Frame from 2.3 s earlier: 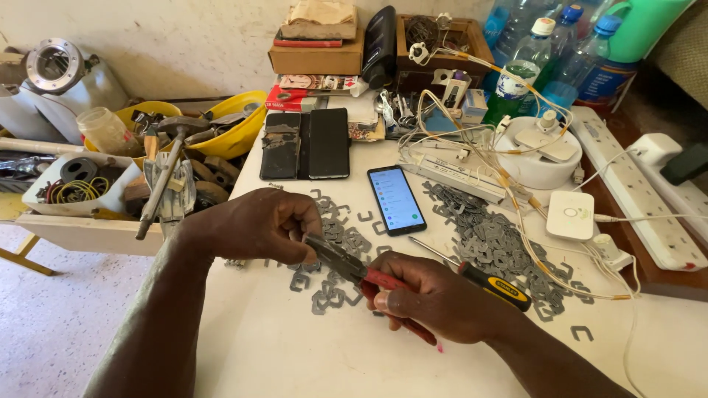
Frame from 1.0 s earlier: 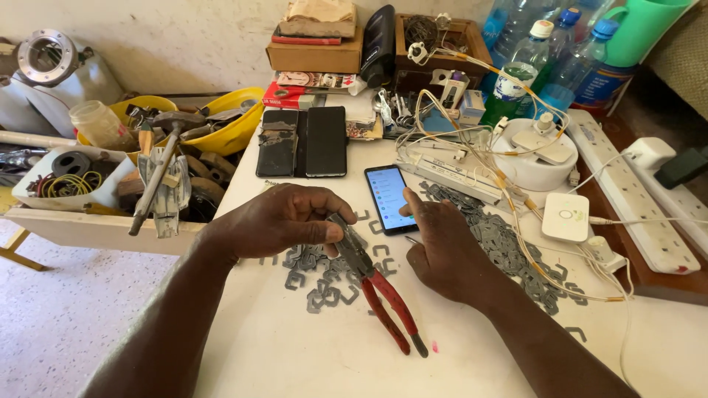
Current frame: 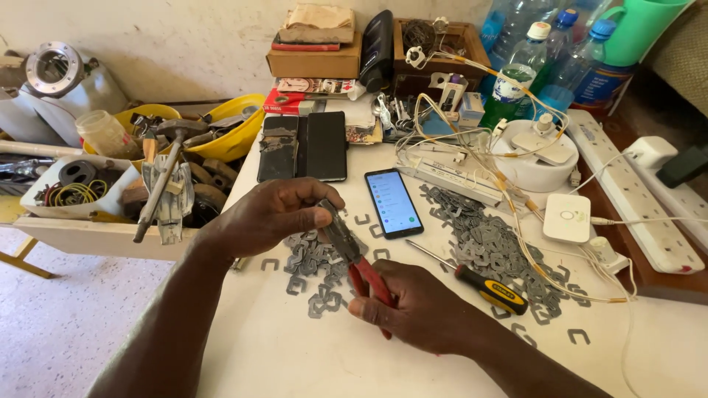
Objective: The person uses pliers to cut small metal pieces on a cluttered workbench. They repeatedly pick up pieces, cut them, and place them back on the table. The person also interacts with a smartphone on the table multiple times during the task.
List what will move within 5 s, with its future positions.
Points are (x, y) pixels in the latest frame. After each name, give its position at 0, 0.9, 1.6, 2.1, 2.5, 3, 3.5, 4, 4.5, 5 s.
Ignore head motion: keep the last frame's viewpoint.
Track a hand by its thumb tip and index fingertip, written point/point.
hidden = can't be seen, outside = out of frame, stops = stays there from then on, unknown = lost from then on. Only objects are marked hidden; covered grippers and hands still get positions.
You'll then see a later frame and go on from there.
red-handled pliers: (361, 269) (370, 266) (380, 274) (381, 268) (385, 262) (379, 265) (379, 262) (377, 270) (372, 262) (376, 261)
small gray metal piece: (322, 205) (315, 216) (322, 220) (322, 211) (312, 208) (316, 218) (316, 217) (319, 224) (323, 213) (329, 203)
left hand: (328, 218)/(344, 211) (317, 229)/(332, 229) (322, 233)/(338, 226) (325, 227)/(347, 210) (306, 222)/(333, 199) (314, 236)/(340, 216) (313, 233)/(341, 210) (313, 237)/(339, 224) (318, 225)/(344, 206) (327, 210)/(347, 215)
right hand: (348, 300)/(371, 306) (365, 296)/(378, 300) (411, 231)/(395, 186) (379, 289)/(395, 285) (394, 293)/(382, 289) (396, 298)/(366, 283) (381, 292)/(365, 285) (369, 288)/(372, 303) (363, 280)/(363, 288) (360, 279)/(371, 293)

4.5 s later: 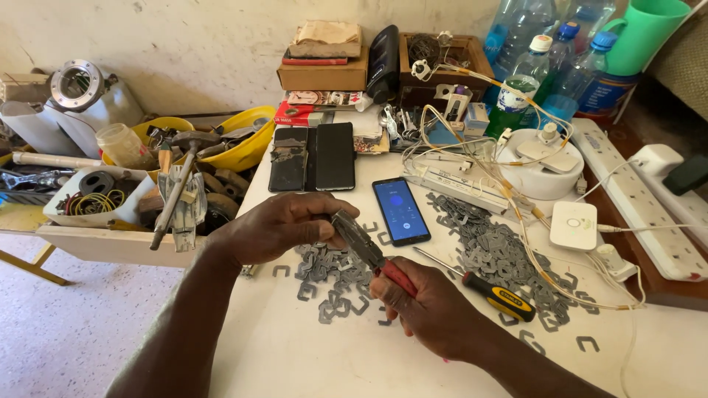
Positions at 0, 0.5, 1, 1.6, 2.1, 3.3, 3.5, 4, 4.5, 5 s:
red-handled pliers: (382, 266) (386, 266) (394, 252) (398, 245) (393, 251) (373, 311) (366, 319) stops
small gray metal piece: (334, 219) (340, 210) (358, 198) (360, 192) (349, 208) hidden hidden (377, 249) (380, 255) (378, 254)
left hand: (329, 230)/(354, 212) (338, 216)/(356, 221) (358, 204)/(362, 220) (358, 195)/(345, 225) (349, 215)/(335, 221) (327, 205)/(339, 194) (341, 214)/(354, 218) (372, 246)/(380, 247) (382, 259)/(385, 253) (380, 263)/(377, 250)
right hand: (372, 285)/(372, 292) (370, 283)/(380, 297) (380, 266)/(394, 289) (388, 262)/(371, 255) (385, 269)/(372, 270) (373, 339)/(395, 334) (365, 350)/(382, 331) (383, 274)/(397, 271) (385, 270)/(392, 262) (385, 266)/(388, 260)

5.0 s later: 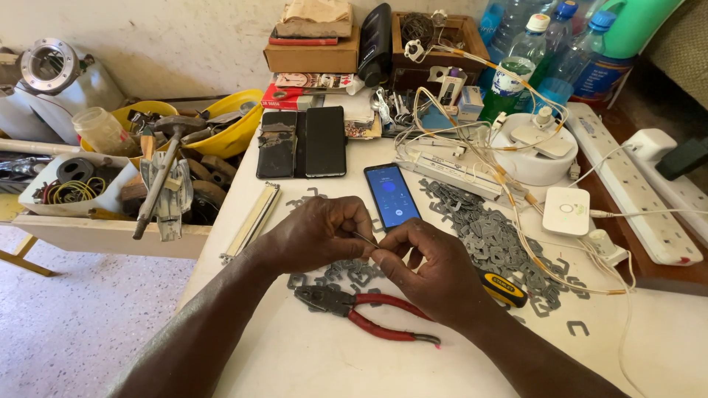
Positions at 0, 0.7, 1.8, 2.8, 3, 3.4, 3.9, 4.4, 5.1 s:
small gray metal piece: (371, 243) (375, 250) (491, 204) hidden hidden hidden hidden hidden hidden
left hand: (373, 251)/(370, 238) (366, 255)/(376, 246) (349, 230)/(350, 228) (341, 270)/(351, 252) (344, 273)/(349, 260) (345, 268)/(343, 260) (342, 256)/(343, 260) (326, 258)/(346, 257) (321, 223)/(330, 224)
right hand: (377, 255)/(381, 249) (386, 258)/(390, 255) (499, 210)/(503, 207) (415, 269)/(418, 263) (395, 288)/(410, 285) (388, 302)/(400, 289) (386, 307)/(397, 300) (386, 306)/(397, 300) (398, 266)/(400, 274)

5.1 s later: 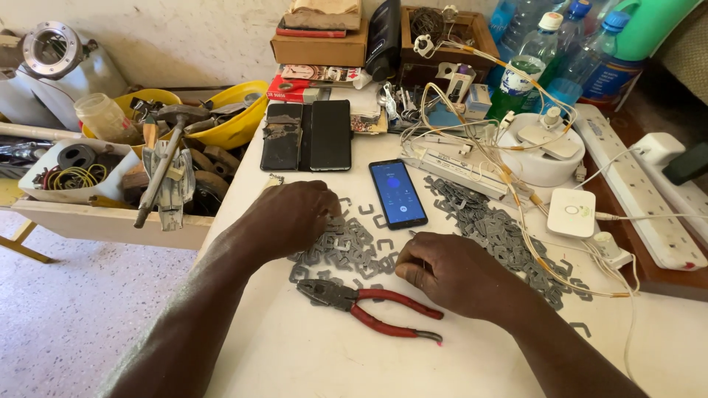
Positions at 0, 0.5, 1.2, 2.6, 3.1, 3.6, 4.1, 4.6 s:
left hand: (323, 217)/(333, 219) (307, 214)/(313, 214) (293, 213)/(300, 214) (314, 246)/(306, 226) (312, 249)/(308, 235) (298, 249)/(308, 236) (308, 207)/(315, 214) (314, 217)/(323, 222)
right hand: (400, 263)/(402, 272) (403, 261)/(408, 266) (411, 253)/(409, 252) (434, 234)/(421, 180) (431, 237)/(417, 181) (428, 242)/(410, 185) (429, 240)/(412, 183) (433, 237)/(421, 178)

